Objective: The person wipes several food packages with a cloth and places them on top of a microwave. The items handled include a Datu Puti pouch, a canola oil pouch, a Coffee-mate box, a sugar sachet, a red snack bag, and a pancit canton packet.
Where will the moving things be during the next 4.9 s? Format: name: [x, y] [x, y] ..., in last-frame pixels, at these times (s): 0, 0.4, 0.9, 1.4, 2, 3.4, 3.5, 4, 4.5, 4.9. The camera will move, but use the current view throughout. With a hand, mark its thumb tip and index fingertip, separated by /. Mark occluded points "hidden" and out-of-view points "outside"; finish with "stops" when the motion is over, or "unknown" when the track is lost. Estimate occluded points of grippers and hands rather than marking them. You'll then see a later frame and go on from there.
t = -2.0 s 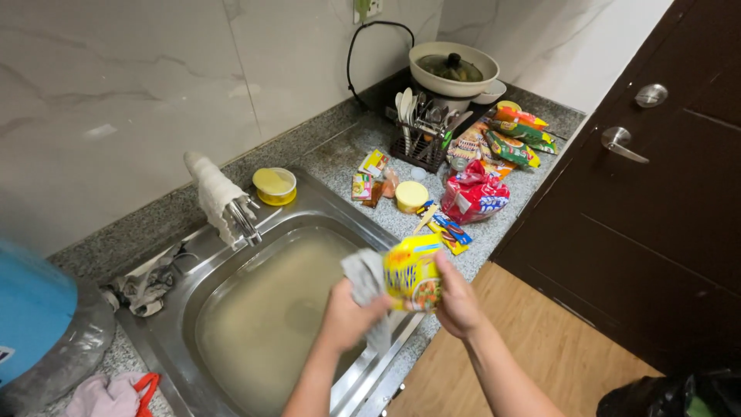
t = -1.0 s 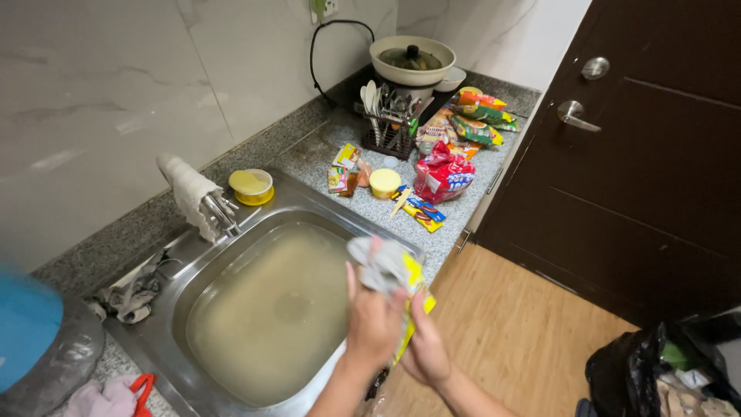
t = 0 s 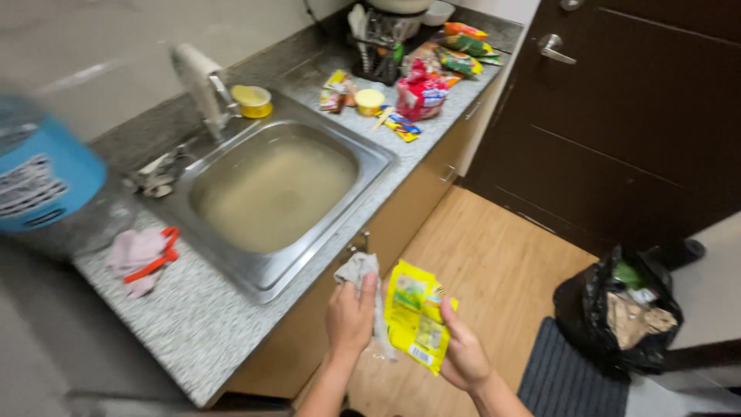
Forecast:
grey wiping cloth: [359, 278] [252, 416] outside outside outside outside outside outside outside outside
yellow Magic Sarap sachet: [418, 315] [294, 338] outside outside outside outside outside outside outside outside
left hand: [374, 280]/[368, 284] outside/[250, 414] outside outside outside outside outside outside outside outside
right hand: [449, 300]/[408, 294] [296, 360]/[275, 297] outside outside outside outside outside outside outside [286, 365]/[289, 333]

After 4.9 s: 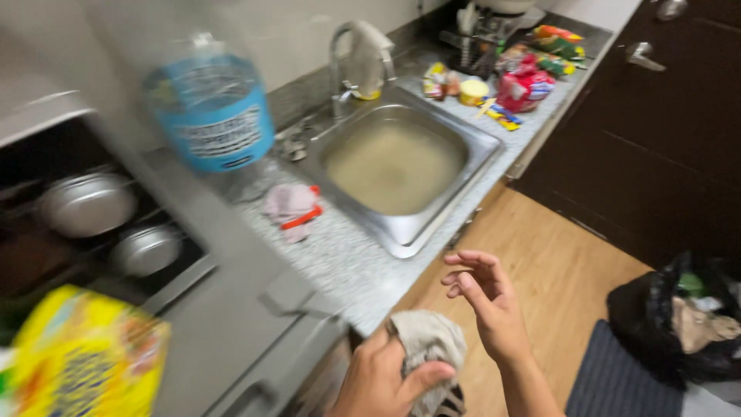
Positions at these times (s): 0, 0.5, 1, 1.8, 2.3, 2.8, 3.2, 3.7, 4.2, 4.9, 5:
grey wiping cloth: [428, 347] [492, 220] [500, 164] [456, 103] [455, 123] [515, 87] [445, 140] [464, 161] [601, 180] [530, 303] [520, 295]
red snack bag: [524, 86] [524, 86] [524, 86] [501, 87] [506, 98] [511, 111] [507, 147] [502, 180] [582, 257] [540, 276] [526, 262]
left hand: [452, 371]/[442, 336] [509, 233]/[496, 210] [508, 173]/[501, 158] [452, 76]/[459, 85] [467, 132]/[436, 117] [523, 101]/[519, 80] [435, 138]/[436, 137] [458, 154]/[463, 153] [613, 190]/[600, 182] [512, 263]/[528, 265] [503, 266]/[517, 269]
right hand: [463, 277]/[460, 255] [537, 224]/[527, 217] [534, 187]/[524, 183] [498, 88]/[525, 74] [521, 89]/[523, 84] [528, 110]/[520, 103] [543, 126]/[523, 123] [543, 159]/[522, 156] [614, 223]/[599, 218] [589, 244]/[568, 231] [581, 239]/[555, 228]

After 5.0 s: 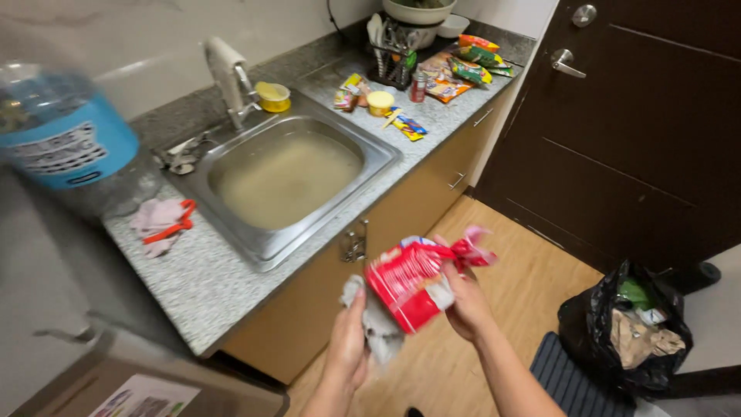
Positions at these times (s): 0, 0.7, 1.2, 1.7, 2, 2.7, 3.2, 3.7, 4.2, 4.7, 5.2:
grey wiping cloth: [375, 322] outside outside outside outside [337, 304] [408, 239] [414, 118] [428, 101] [442, 126] [440, 88]
red snack bag: [415, 281] [194, 298] outside outside outside outside hidden hidden hidden hidden hidden
green pancit canton packet: [470, 72] [470, 72] [470, 72] [470, 72] [470, 72] [470, 72] [470, 72] [470, 72] [470, 72] [455, 69] [466, 74]
left hand: [358, 291]/[381, 293] outside outside outside outside [302, 336]/[320, 321] [377, 232]/[378, 230] [401, 126]/[406, 116] [404, 74]/[422, 73] [421, 108]/[427, 106] [436, 82]/[434, 76]
right hand: [449, 261]/[432, 247] [178, 311]/[184, 287] outside outside [120, 365]/[135, 330] [377, 305]/[368, 298] [450, 232]/[437, 239] [467, 174]/[463, 184] [461, 115]/[464, 110] [452, 89]/[457, 63] [479, 58]/[476, 69]

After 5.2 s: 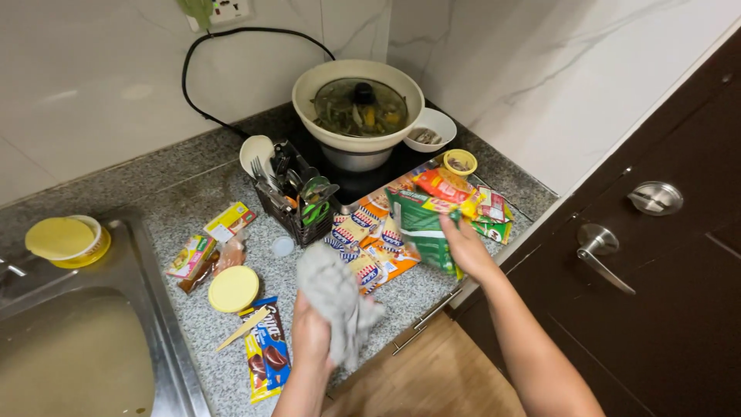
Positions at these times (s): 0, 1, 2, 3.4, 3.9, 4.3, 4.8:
grey wiping cloth: [336, 297] [399, 290] [165, 384] outside outside outside hidden
green pancit canton packet: [425, 229] [382, 250] outside outside outside outside hidden
left hand: [329, 285]/[335, 265] [410, 321]/[387, 292] outside/[174, 373] outside outside outside unknown
right hand: [445, 217]/[445, 220] [425, 299]/[394, 285] [274, 404]/[242, 395] outside outside outside unknown

